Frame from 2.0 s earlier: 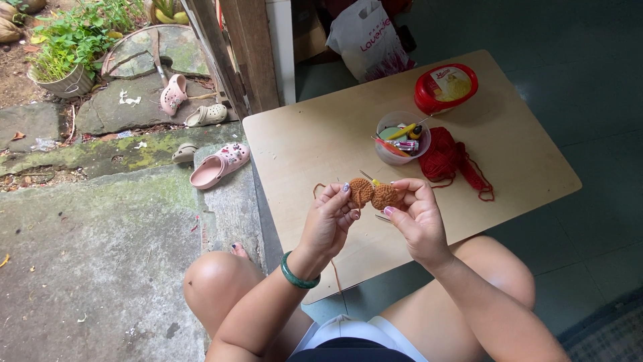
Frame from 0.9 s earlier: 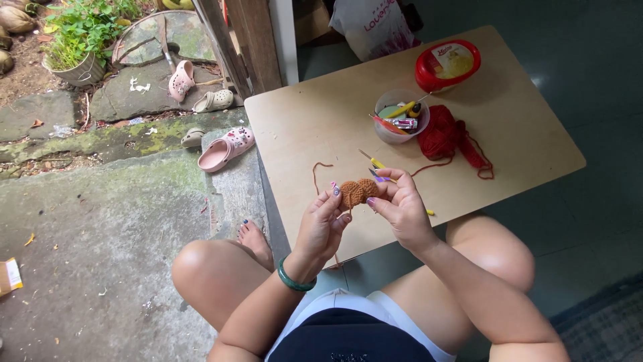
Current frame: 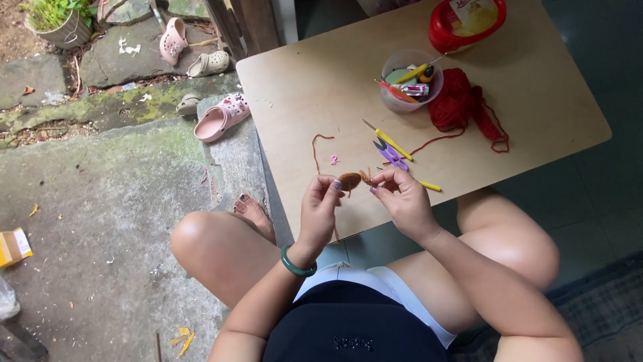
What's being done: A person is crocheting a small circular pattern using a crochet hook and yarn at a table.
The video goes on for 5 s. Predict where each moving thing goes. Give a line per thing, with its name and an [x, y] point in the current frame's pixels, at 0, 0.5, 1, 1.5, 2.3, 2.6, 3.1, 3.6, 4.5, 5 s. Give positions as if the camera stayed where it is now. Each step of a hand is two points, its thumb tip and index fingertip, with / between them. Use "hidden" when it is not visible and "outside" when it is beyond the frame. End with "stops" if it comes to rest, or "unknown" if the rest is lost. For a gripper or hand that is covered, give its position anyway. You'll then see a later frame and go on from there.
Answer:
white plastic bag: hidden hidden hidden hidden hidden hidden hidden hidden [434, 226] [510, 203]
yellow yarn: hidden hidden hidden hidden hidden hidden hidden hidden [385, 230] [470, 195]
left hand: [336, 181]/[339, 183] [340, 191]/[339, 196] [219, 209]/[209, 201] [260, 198]/[242, 179] [247, 201]/[247, 220] [315, 212]/[299, 192] [288, 211]/[280, 200] [291, 212]/[281, 201] [294, 209]/[281, 199] [313, 220]/[289, 197]
right hand: [373, 188]/[373, 180] [372, 189]/[371, 191] [471, 193]/[484, 184] [503, 195]/[518, 189] [542, 165]/[559, 156] [464, 211]/[463, 216] [385, 219]/[399, 210] [397, 165]/[406, 153] [462, 217]/[461, 212] [537, 238]/[529, 223]

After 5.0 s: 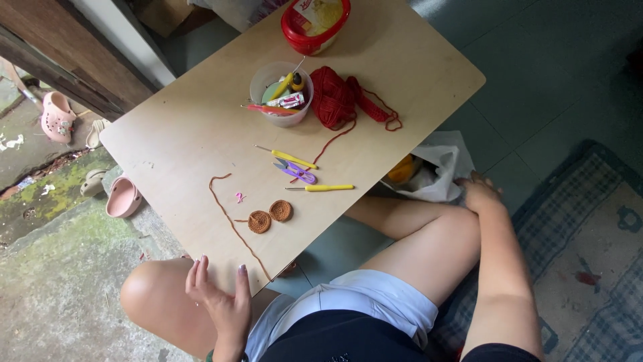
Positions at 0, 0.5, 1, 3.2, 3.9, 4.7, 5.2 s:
yellow yarn: [401, 170] [398, 171] [394, 173] [331, 216] [416, 156] [282, 263] [355, 216]
left hand: [242, 270]/[203, 259] [237, 276]/[202, 268] [220, 282]/[184, 277] [64, 271]/[69, 270] [130, 254]/[137, 235] [227, 262]/[221, 264] [246, 249]/[252, 251]
right hand: [470, 189]/[459, 176] [401, 171]/[395, 155] [391, 155]/[412, 134] [635, 185]/[642, 122] [409, 156]/[436, 133] [357, 244]/[355, 251] [521, 160]/[514, 180]

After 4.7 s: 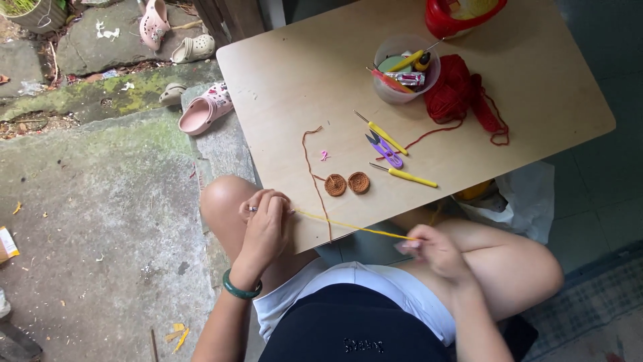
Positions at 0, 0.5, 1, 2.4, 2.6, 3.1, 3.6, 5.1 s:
brown crocheted circle: [336, 185] [336, 185] [336, 185] [336, 185] [338, 185] [347, 184] [353, 190] [366, 181]
brown crocheted circle: [359, 182] [359, 182] [359, 182] [359, 182] [361, 182] [372, 188] [370, 210] [377, 189]
yellow yarn: [362, 229] [454, 213] [480, 227] [400, 258] stops
left hand: [294, 209]/[288, 208] [317, 204]/[320, 208] [325, 192]/[321, 197] [323, 183]/[325, 172] [337, 193]/[335, 173] [349, 184]/[343, 177] [353, 199]/[361, 194] [370, 189]/[371, 186]
right hand: [412, 240]/[409, 246] [628, 222]/[607, 240] outside [361, 200]/[365, 178] [360, 197]/[366, 177] [383, 192]/[375, 194] [381, 206]/[377, 211] [381, 191]/[389, 183]

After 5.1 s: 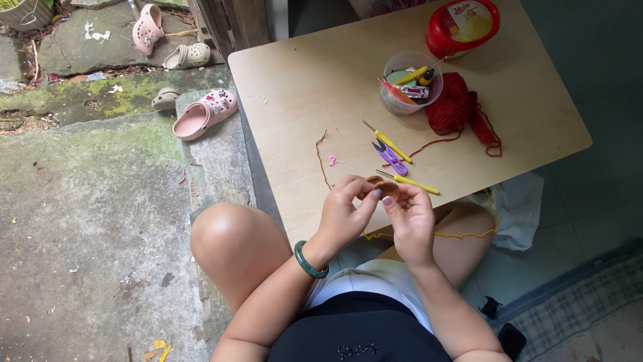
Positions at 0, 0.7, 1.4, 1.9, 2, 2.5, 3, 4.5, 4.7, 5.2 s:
brown crocheted circle: [375, 185] [379, 192] [392, 198] [389, 205] [389, 205] [391, 207] [388, 207] [387, 210] [388, 209] [398, 229]
brown crocheted circle: [388, 191] [398, 203] [398, 200] [393, 205] [393, 205] [394, 206] [390, 206] [389, 210] [390, 209] [400, 224]
left hand: [376, 193]/[376, 191] [372, 189]/[369, 175] [393, 201]/[393, 186] [388, 202]/[391, 192] [386, 201]/[390, 194] [388, 209]/[392, 195] [392, 211]/[390, 196] [378, 202]/[377, 201] [381, 204]/[380, 202] [387, 232]/[392, 224]
right hand: [387, 195]/[394, 188] [397, 202]/[403, 188] [399, 201]/[396, 199] [386, 214]/[395, 196] [388, 215]/[396, 196] [395, 214]/[407, 194] [395, 212]/[399, 201] [393, 217]/[405, 187] [397, 218]/[409, 189] [409, 225]/[408, 231]

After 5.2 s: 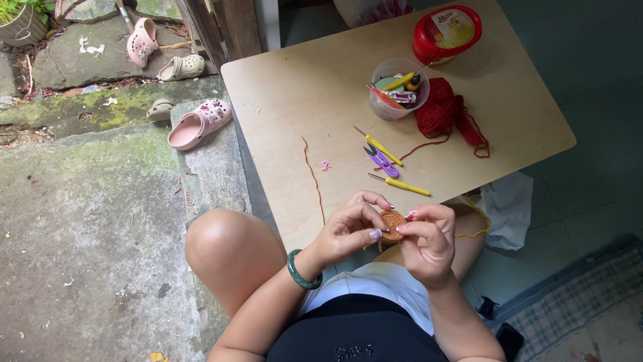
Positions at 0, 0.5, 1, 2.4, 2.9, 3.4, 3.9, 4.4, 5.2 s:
brown crocheted circle: [390, 229] [387, 231] [389, 208] [380, 207] [376, 210] [356, 189] [334, 168] [346, 151] [330, 163]
brown crocheted circle: [392, 224] [387, 222] [392, 208] [382, 207] [378, 210] [357, 189] [335, 168] [347, 151] [331, 163]
yellow yarn: [462, 236] [462, 236] [462, 236] [462, 236] [462, 236] [369, 242] [344, 211] [366, 198] [367, 206]
left hand: [379, 232]/[385, 224] [379, 233]/[376, 223] [383, 221]/[382, 217] [378, 213]/[380, 201] [382, 211]/[382, 202] [350, 182]/[350, 185] [324, 165]/[329, 167] [335, 144]/[338, 150] [320, 157]/[327, 157]
right hand: [401, 224]/[400, 230] [399, 225]/[395, 227] [398, 214]/[417, 192] [392, 216]/[408, 186] [389, 215]/[410, 185] [389, 212]/[404, 191] [347, 218]/[362, 184] [370, 204]/[365, 203] [395, 187]/[401, 180]

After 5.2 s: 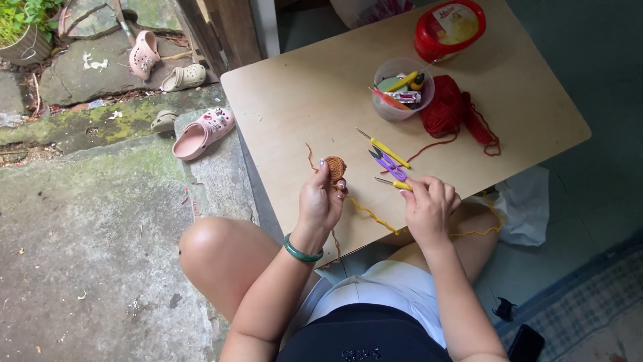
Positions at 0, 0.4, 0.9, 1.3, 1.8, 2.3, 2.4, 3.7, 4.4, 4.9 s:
brown crocheted circle: [335, 169] [327, 164] [329, 167] [335, 171] [335, 170] [351, 177] [353, 182] [370, 190] [371, 196] [372, 197]
brown crocheted circle: [336, 169] [328, 163] [330, 167] [336, 171] [336, 170] [352, 177] [354, 182] [371, 190] [372, 196] [373, 197]
yellow-handled crochet hook: [405, 186] [409, 188] [379, 216] [443, 228] [415, 223] [415, 224] [411, 228] [407, 238] stops
yellow yarn: [374, 216] [371, 212] [359, 202] [371, 216] [365, 211] [371, 223] stops
left hand: [324, 164]/[331, 162] [317, 160]/[324, 159] [319, 164]/[325, 165] [323, 166]/[328, 170] [323, 165]/[328, 171] [353, 176]/[346, 175] [353, 180]/[342, 163] [371, 191]/[368, 175] [373, 195]/[375, 180] [375, 198]/[376, 183]
right hand: [402, 191]/[408, 183] [410, 190]/[414, 188] [385, 210]/[374, 192] [430, 228]/[416, 213] [394, 218]/[390, 206] [388, 213]/[399, 206] [382, 212]/[395, 206] [377, 218]/[389, 214] stops

